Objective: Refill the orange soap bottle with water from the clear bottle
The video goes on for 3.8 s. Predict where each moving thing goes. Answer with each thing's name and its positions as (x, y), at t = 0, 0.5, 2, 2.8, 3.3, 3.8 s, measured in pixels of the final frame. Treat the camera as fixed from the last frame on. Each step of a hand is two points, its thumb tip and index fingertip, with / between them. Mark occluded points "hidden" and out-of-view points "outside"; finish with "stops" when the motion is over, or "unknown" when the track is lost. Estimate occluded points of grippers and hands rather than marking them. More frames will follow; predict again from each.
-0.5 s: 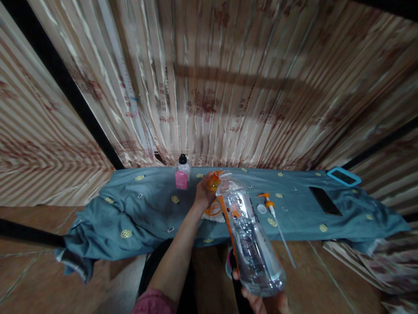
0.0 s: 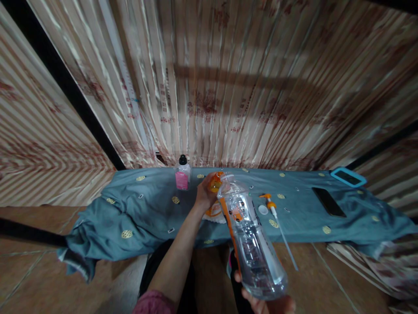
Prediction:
large clear plastic bottle: (250, 240) (250, 239) (258, 232) (258, 230) (261, 232) (262, 234)
left hand: (226, 187)/(221, 177) (226, 188)/(220, 176) (228, 194)/(219, 177) stops

